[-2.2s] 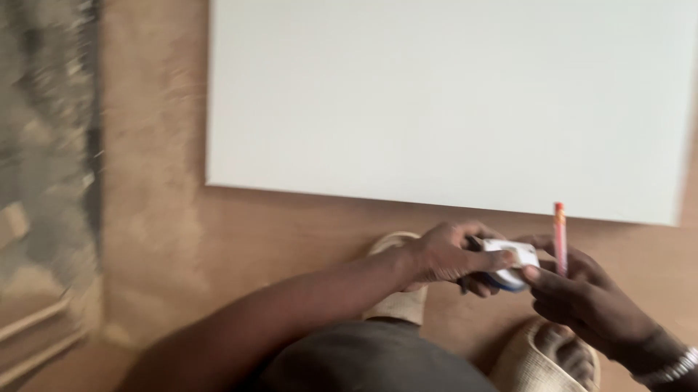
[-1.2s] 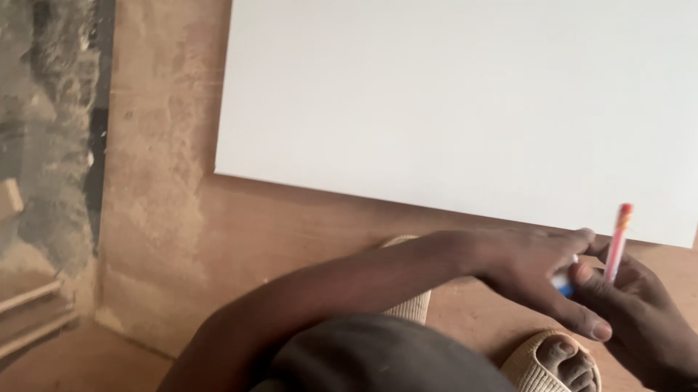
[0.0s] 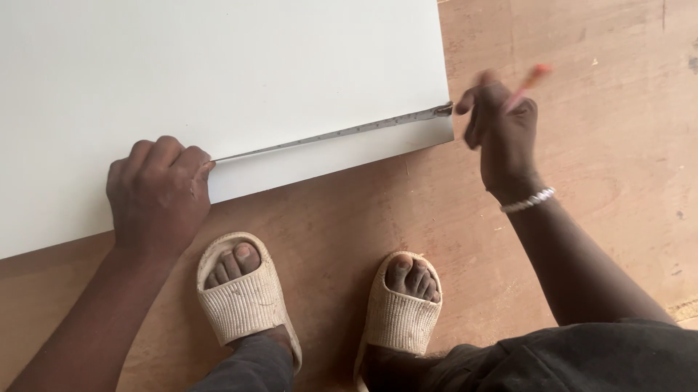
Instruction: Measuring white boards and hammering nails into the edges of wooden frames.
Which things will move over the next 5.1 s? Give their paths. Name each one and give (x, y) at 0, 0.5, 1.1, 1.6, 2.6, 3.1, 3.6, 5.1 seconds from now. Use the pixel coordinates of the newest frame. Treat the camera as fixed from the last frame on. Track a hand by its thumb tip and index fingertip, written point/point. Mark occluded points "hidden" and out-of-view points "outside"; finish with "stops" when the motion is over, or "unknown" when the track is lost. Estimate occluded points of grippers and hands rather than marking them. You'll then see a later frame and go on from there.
white and blue tape measure: (180, 174) (174, 177) (177, 179) (177, 179) (178, 178) (152, 107) outside outside
red pencil: (523, 89) (447, 153) (444, 150) (445, 149) (443, 147) (445, 154) (403, 140) outside
left hand: (208, 168)/(201, 164) (203, 168)/(195, 171) (205, 170)/(195, 171) (205, 170)/(195, 174) (205, 169)/(198, 169) (184, 91)/(177, 99) outside outside
right hand: (464, 86)/(471, 113) (388, 142)/(405, 147) (390, 137)/(412, 145) (390, 139)/(409, 147) (387, 140)/(411, 145) (391, 141)/(407, 149) (355, 89)/(326, 57) outside

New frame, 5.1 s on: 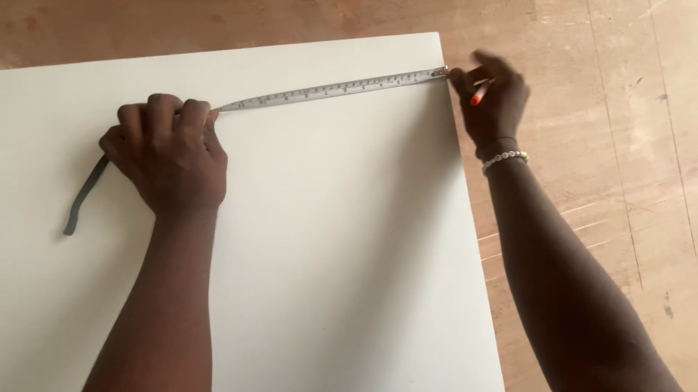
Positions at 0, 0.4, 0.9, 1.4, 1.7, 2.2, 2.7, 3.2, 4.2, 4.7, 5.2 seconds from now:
white and blue tape measure: (174, 125) (161, 138) (158, 132) (166, 134) (175, 132) (176, 132) (180, 127) (238, 112) hidden outside outside
red pencil: (481, 91) (490, 72) (444, 86) (437, 93) (441, 98) (442, 99) (439, 103) (571, 183) outside outside (508, 358)
large white board: (240, 229) (240, 229) (240, 229) (240, 229) (240, 229) (240, 229) (240, 229) (240, 229) (240, 229) (240, 229) (190, 276)
left hand: (205, 118)/(201, 130) (201, 110)/(198, 122) (194, 116)/(191, 125) (199, 119)/(193, 125) (204, 119)/(200, 124) (208, 118)/(203, 124) (211, 121)/(206, 128) (231, 114)/(235, 118) outside outside outside
right hand: (461, 65)/(467, 56) (449, 59)/(449, 61) (394, 78)/(409, 80) (388, 83)/(402, 91) (392, 87)/(406, 95) (394, 90)/(408, 98) (390, 94)/(404, 101) (500, 194)/(511, 199) outside outside (500, 382)/(504, 385)

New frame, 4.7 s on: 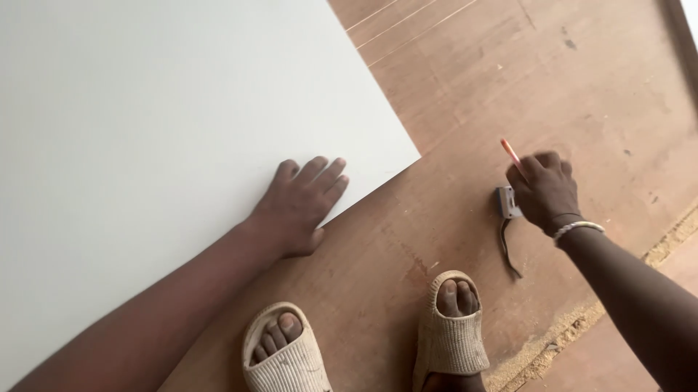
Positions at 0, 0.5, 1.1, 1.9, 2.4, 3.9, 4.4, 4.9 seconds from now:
white and blue tape measure: (509, 203) (547, 239) stops
red pencil: (515, 159) (439, 123) (447, 97) (233, 112) (223, 99) (281, 152) (298, 155) (514, 195)
large white board: (169, 152) (114, 141) (196, 134) outside outside (3, 180) outside outside
left hand: (319, 225)/(344, 176) outside outside outside outside outside (164, 195)/(86, 171) outside
right hand: (508, 173)/(513, 167) (437, 144)/(444, 149) (431, 137)/(440, 133) (244, 105)/(251, 98) (237, 94)/(246, 90) (286, 183)/(295, 166) (308, 163)/(336, 161) (507, 218)/(529, 185)

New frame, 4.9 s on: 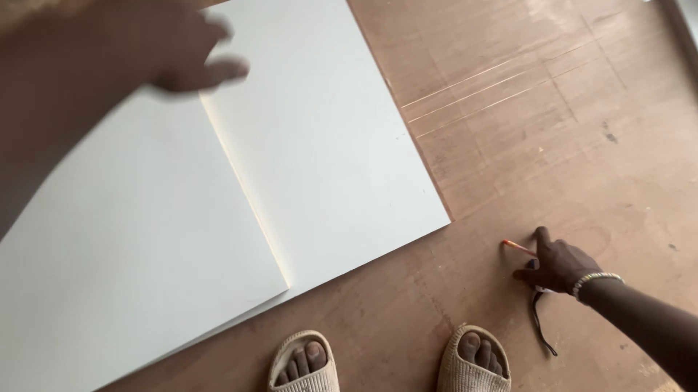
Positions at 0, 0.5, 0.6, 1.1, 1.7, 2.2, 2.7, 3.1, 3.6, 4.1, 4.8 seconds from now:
white and blue tape measure: (539, 277) (517, 272) (505, 235) (382, 169) (327, 207) (283, 226) (287, 240) (293, 242) (301, 256) (301, 258) (297, 247)
red pencil: (521, 249) (504, 242) (503, 209) (431, 121) (406, 167) (419, 171) (421, 170) (420, 167) (419, 157) (416, 163) (412, 164)
left hand: (243, 76)/(221, 45) (316, 173)/(306, 157) (346, 170)/(330, 149) (398, 119)/(403, 136) (342, 213)/(330, 206) (290, 225)/(288, 219) (300, 229)/(302, 220) (317, 224)/(312, 226) (318, 230)/(312, 234) (306, 240)/(308, 238) (290, 251)/(294, 243)
right hand: (516, 272)/(536, 239) (498, 269)/(510, 248) (489, 240)/(491, 222) (395, 170)/(388, 133) (409, 195)/(404, 197) (411, 186)/(415, 190) (410, 185)/(414, 186) (409, 182)/(417, 185) (409, 174)/(415, 177) (412, 175)/(414, 179) (407, 180)/(412, 181)

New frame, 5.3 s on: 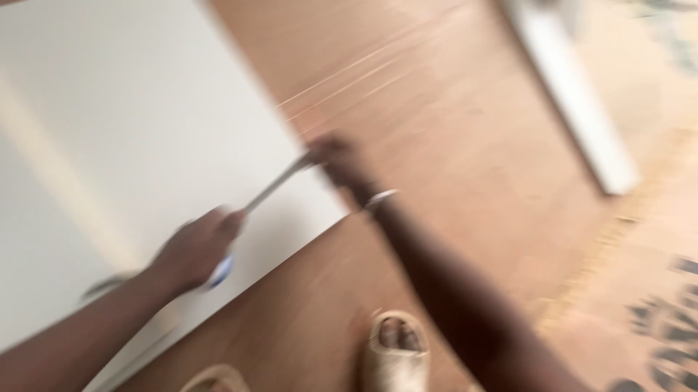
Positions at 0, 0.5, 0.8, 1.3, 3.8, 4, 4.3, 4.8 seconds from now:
white and blue tape measure: (218, 261) (287, 219) (367, 168) hidden hidden hidden (443, 248) (443, 248)
red pencil: (295, 159) (250, 185) hidden hidden hidden outside outside outside
wooden-handled hammer: hidden hidden hidden outside outside outside outside (207, 276)
left hand: (236, 212)/(230, 231) (225, 160)/(237, 184) (167, 203)/(152, 195) outside outside outside outside outside
right hand: (309, 151)/(309, 150) (254, 199)/(248, 205) (353, 157)/(357, 168) (265, 222)/(274, 230) unknown

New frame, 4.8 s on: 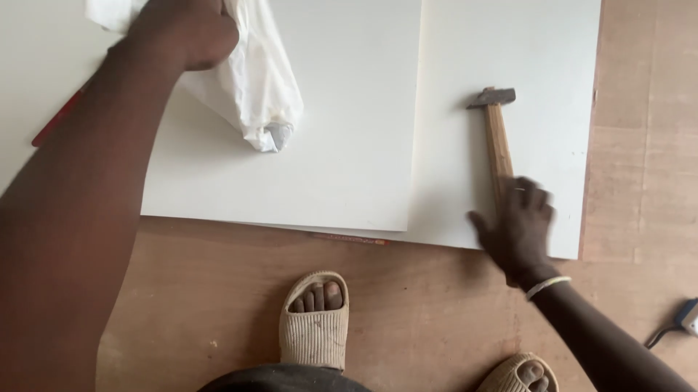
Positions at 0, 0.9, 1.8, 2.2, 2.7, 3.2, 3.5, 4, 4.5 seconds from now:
red pencil: (347, 237) (330, 226) (605, 247) (605, 268) stops
wooden-handled hammer: (502, 174) (508, 181) (508, 181) (508, 181) (508, 181) (508, 181) (508, 207) (493, 203) (506, 210)
white plastic bag of nails: (245, 76) (265, 91) (250, 95) (249, 88) (254, 93) stops
small bunch of nails: hidden hidden hidden hidden hidden (255, 25) (409, 134) (235, 26) (290, 53)
left hand: (224, 26)/(222, 22) (284, 78)/(276, 48) (287, 51)/(292, 44) (251, 111)/(250, 91) (238, 78)/(239, 76) (238, 47)/(242, 38) (401, 126)/(395, 128) (241, 12)/(236, 35) (282, 71)/(287, 63)
right hand: (468, 218)/(486, 186) (361, 256)/(343, 226) (600, 232)/(605, 244) (585, 213)/(618, 209) (578, 150)/(589, 127) (612, 166)/(611, 146) (471, 241)/(493, 211) (465, 248)/(485, 216) (479, 248)/(495, 223)

